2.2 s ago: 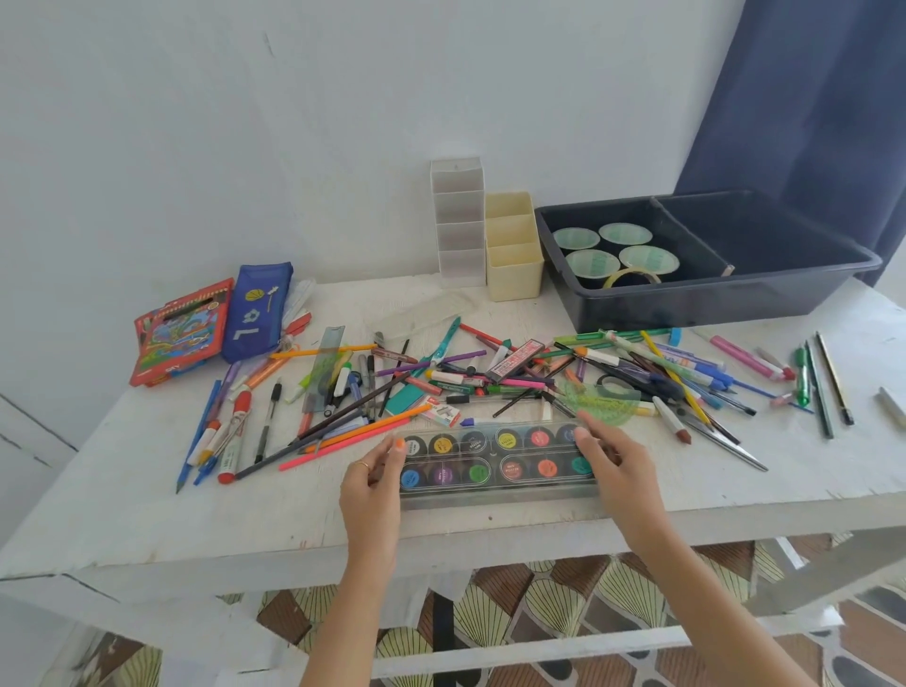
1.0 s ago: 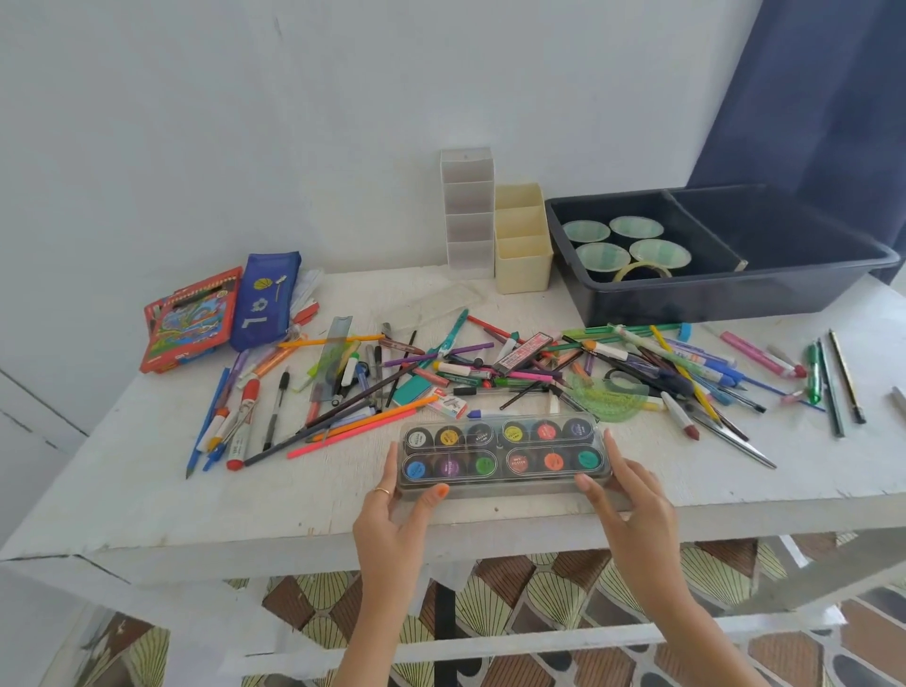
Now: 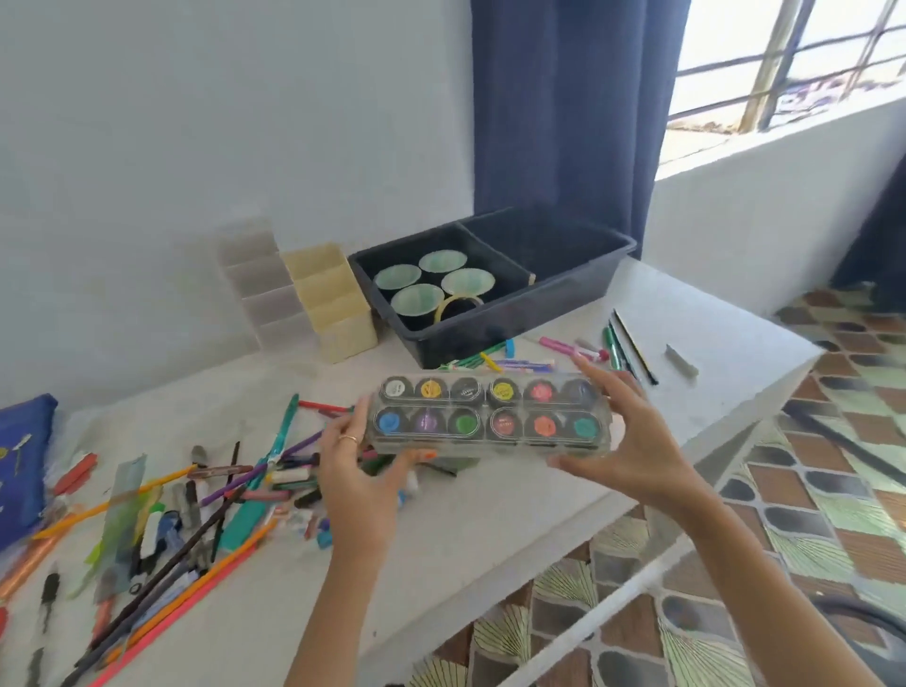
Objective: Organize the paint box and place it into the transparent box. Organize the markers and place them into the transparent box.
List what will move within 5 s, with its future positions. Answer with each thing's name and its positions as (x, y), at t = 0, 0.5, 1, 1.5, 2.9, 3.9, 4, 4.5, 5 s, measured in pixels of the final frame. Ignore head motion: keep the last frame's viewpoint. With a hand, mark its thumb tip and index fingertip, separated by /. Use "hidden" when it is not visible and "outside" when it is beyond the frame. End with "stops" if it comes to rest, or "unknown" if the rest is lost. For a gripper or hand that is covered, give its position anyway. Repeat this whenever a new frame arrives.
clear paint box with colored pots: (488, 412) (724, 291) (748, 287) (770, 267) hidden hidden hidden hidden (635, 315)
transparent plastic crayon tray: hidden hidden hidden hidden (244, 399) (321, 467) (329, 486) (343, 603) (342, 600)
left hand: (427, 444)/(370, 391) (655, 303)/(618, 270) (695, 294)/(651, 277) (681, 282)/(661, 264) (204, 422)/(174, 414) (235, 524)/(221, 503) (244, 554)/(232, 535) (224, 683)/(256, 665) (242, 651)/(271, 627)
right hand: (548, 459)/(570, 358) (729, 370)/(764, 313) (739, 351)/(783, 315) (716, 318)/(728, 291) (302, 369)/(295, 358) (399, 438)/(387, 419) (412, 456)/(401, 441) (443, 530)/(416, 547) (419, 549)/(402, 532)

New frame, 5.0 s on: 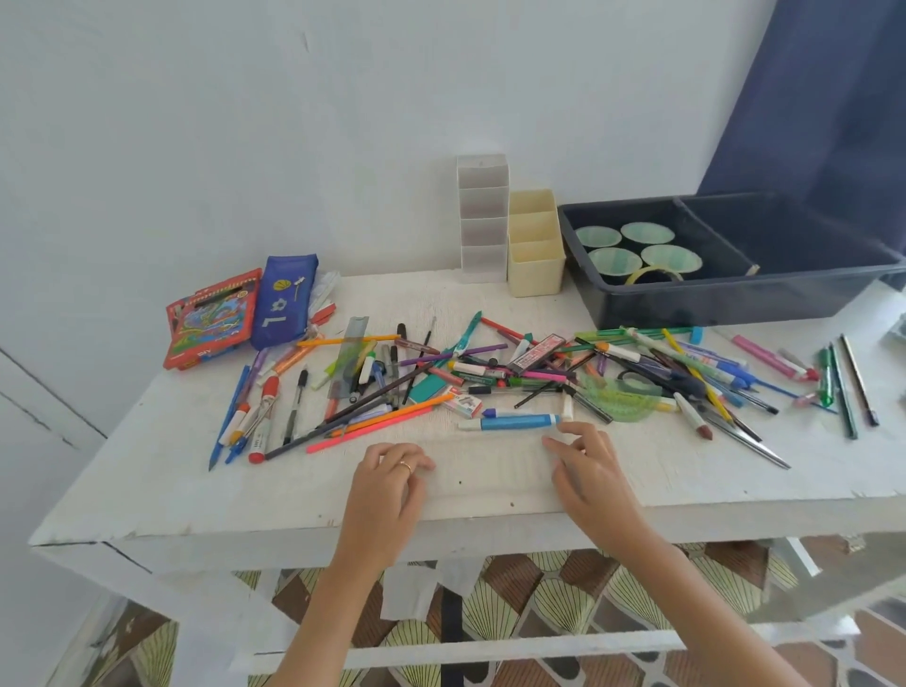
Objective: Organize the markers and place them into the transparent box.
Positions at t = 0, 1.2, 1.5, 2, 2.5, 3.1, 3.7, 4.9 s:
transparent plastic crayon tray: (491, 470) (476, 472) (476, 470) (476, 467) (475, 469) (473, 466) (465, 464) (465, 464)
white crayon with indigo tip: (505, 414) (511, 387) (534, 430) (542, 456) (541, 456) (531, 453) stops
white crayon with yellow tip: (469, 368) (469, 368) (469, 368) (469, 368) (469, 368) (469, 368) (463, 369) (518, 455)
left hand: (419, 467)/(435, 465) (427, 439)/(420, 432) (426, 437)/(422, 433) (427, 436)/(422, 434) (426, 436)/(421, 434) (420, 436)/(417, 431) stops
right hand: (559, 464)/(546, 446) (504, 391)/(501, 372) (518, 419)/(527, 409) (527, 440)/(532, 432) (525, 470)/(528, 435) (522, 387)/(520, 387) (459, 366)/(463, 368) (506, 443)/(503, 415)

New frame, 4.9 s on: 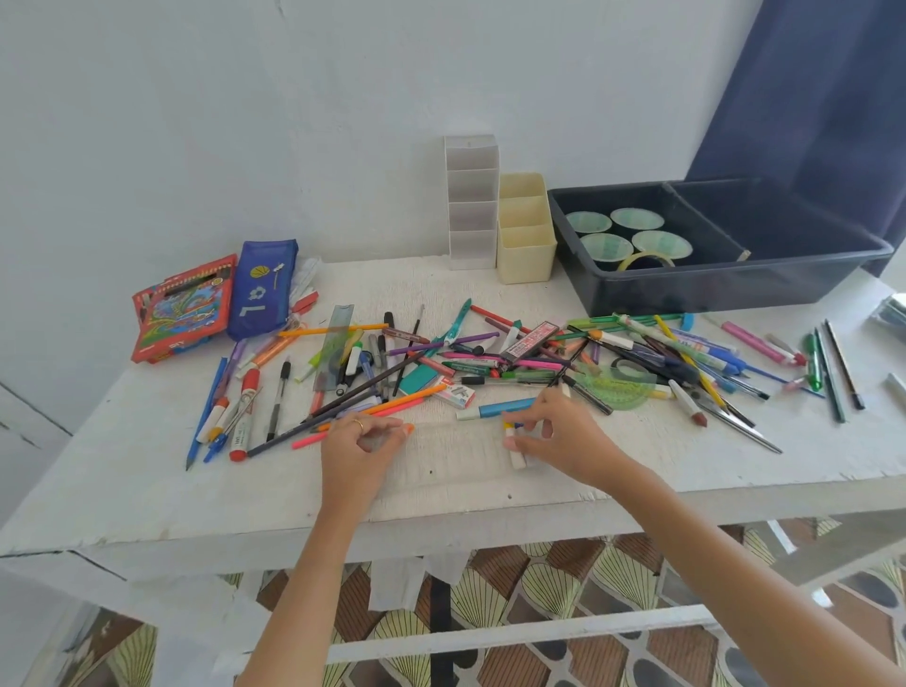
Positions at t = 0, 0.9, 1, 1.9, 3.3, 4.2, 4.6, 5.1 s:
white crayon with black tip: hidden (468, 346) (464, 348) (498, 429) (502, 450) stops
white crayon with green tip: (513, 336) (513, 336) (513, 336) (513, 336) (512, 328) (500, 316) (466, 395) (469, 441)
white crayon with ochre tip: (612, 339) (612, 339) (612, 339) (612, 339) (612, 339) (578, 326) (509, 398) (489, 434)
left hand: (410, 424)/(403, 422) (406, 424)/(401, 418) (405, 424)/(400, 417) (408, 424)/(400, 420) (507, 325)/(505, 320) (499, 303)/(493, 278) (472, 384)/(464, 362) (478, 423)/(464, 405)
right hand: (502, 434)/(498, 405) (480, 347)/(452, 335) (479, 348)/(462, 347) (481, 417)/(491, 410) (560, 361)/(554, 361) (575, 314)/(578, 294) (502, 392)/(503, 375) (479, 431)/(481, 407)

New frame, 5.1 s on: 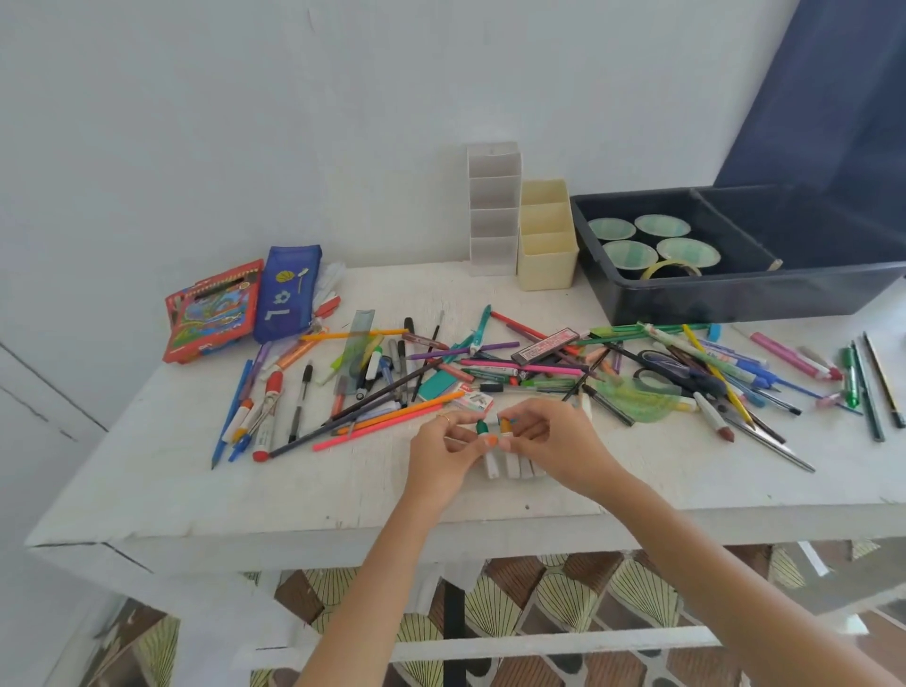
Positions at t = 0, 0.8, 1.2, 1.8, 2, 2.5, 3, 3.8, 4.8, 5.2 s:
white crayon with green tip: (487, 449) (489, 447) (497, 454) (499, 449) (501, 461) (498, 457) (497, 448) stops
white crayon with ochre tip: (507, 443) (510, 462) (511, 460) (509, 452) (513, 462) (510, 451) stops
white crayon with brown tip: (715, 416) (715, 416) (715, 416) (715, 416) (715, 416) (715, 416) (743, 411) (792, 401) (820, 414) (757, 385)
white crayon with blue tip: hidden hidden hidden hidden hidden hidden hidden hidden (762, 375) (741, 343)
left hand: (496, 431)/(482, 413) (492, 428)/(478, 411) (502, 436)/(488, 412) (503, 440)/(496, 420) (503, 443)/(498, 425) (501, 438)/(499, 428) (624, 384)/(623, 388) (763, 363)/(761, 357) (762, 369)/(766, 366) (757, 331)/(742, 318)
right hand: (497, 440)/(499, 416) (501, 448)/(500, 437) (520, 439)/(514, 422) (506, 417)/(504, 419) (503, 424)/(502, 427) (508, 412)/(505, 416) (670, 394)/(666, 390) (791, 411)/(803, 400) (820, 421)/(830, 405) (776, 384)/(790, 369)

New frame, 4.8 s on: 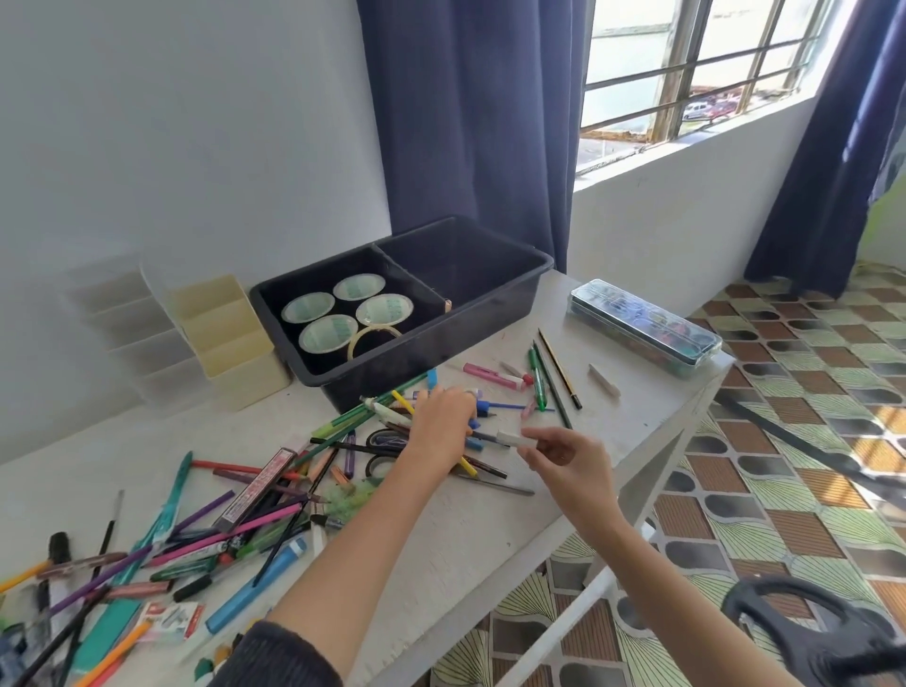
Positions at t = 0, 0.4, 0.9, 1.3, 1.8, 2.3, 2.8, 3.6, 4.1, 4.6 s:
white crayon with brown tip: (517, 441) (449, 454) (253, 611) outside outside outside hidden hidden outside outside
white crayon with blue tip: (474, 412) (428, 410) (215, 587) outside outside outside outside outside stops
left hand: (471, 409)/(475, 401) (433, 396)/(422, 383) (220, 564)/(218, 550) (149, 678)/(137, 671) (152, 685)/outside (143, 683)/(138, 673) outside outside outside outside
right hand: (518, 448)/(520, 429) (462, 445)/(471, 421) (273, 568)/(274, 540) (165, 679)/(178, 630) outside/(167, 654) (169, 678)/(155, 655) outside/(105, 683) outside outside outside

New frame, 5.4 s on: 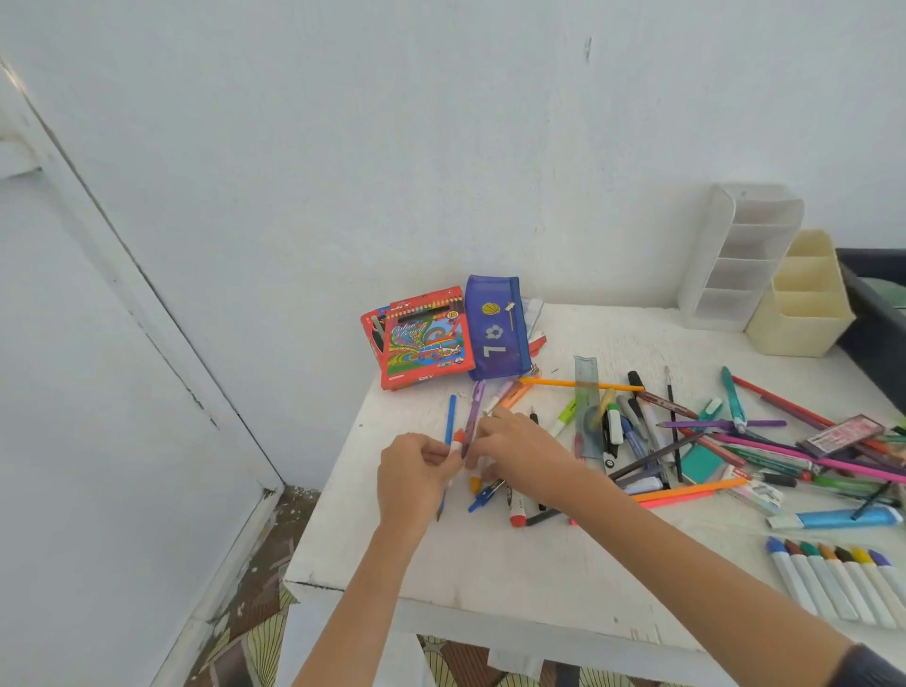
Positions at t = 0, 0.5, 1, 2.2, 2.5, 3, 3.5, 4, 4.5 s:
transparent plastic crayon tray: (804, 585) (804, 585) (804, 585) (804, 585) (804, 585) (804, 585) (745, 573) stops
white crayon with red-orange tip: (456, 443) (447, 402) (642, 447) (746, 547) (753, 545) (797, 560) (766, 566) (761, 570) (751, 571)
white crayon with golden-orange tip: (478, 473) (508, 438) (695, 469) (766, 572) (765, 574) (806, 595) stops
left hand: (456, 443)/(444, 448) (454, 396)/(452, 400) (654, 435)/(639, 436) (746, 522)/(744, 523) (764, 522)/(767, 532) (803, 537)/(828, 561) (715, 543)/(725, 528) (713, 541)/(727, 525) (711, 541)/(720, 523)
right hand: (477, 469)/(458, 456) (504, 440)/(502, 410) (701, 469)/(687, 426) (764, 544)/(744, 513) (768, 545)/(745, 518) (800, 529)/(781, 509) (757, 530)/(754, 515) (753, 533)/(741, 513) (740, 543)/(728, 527)

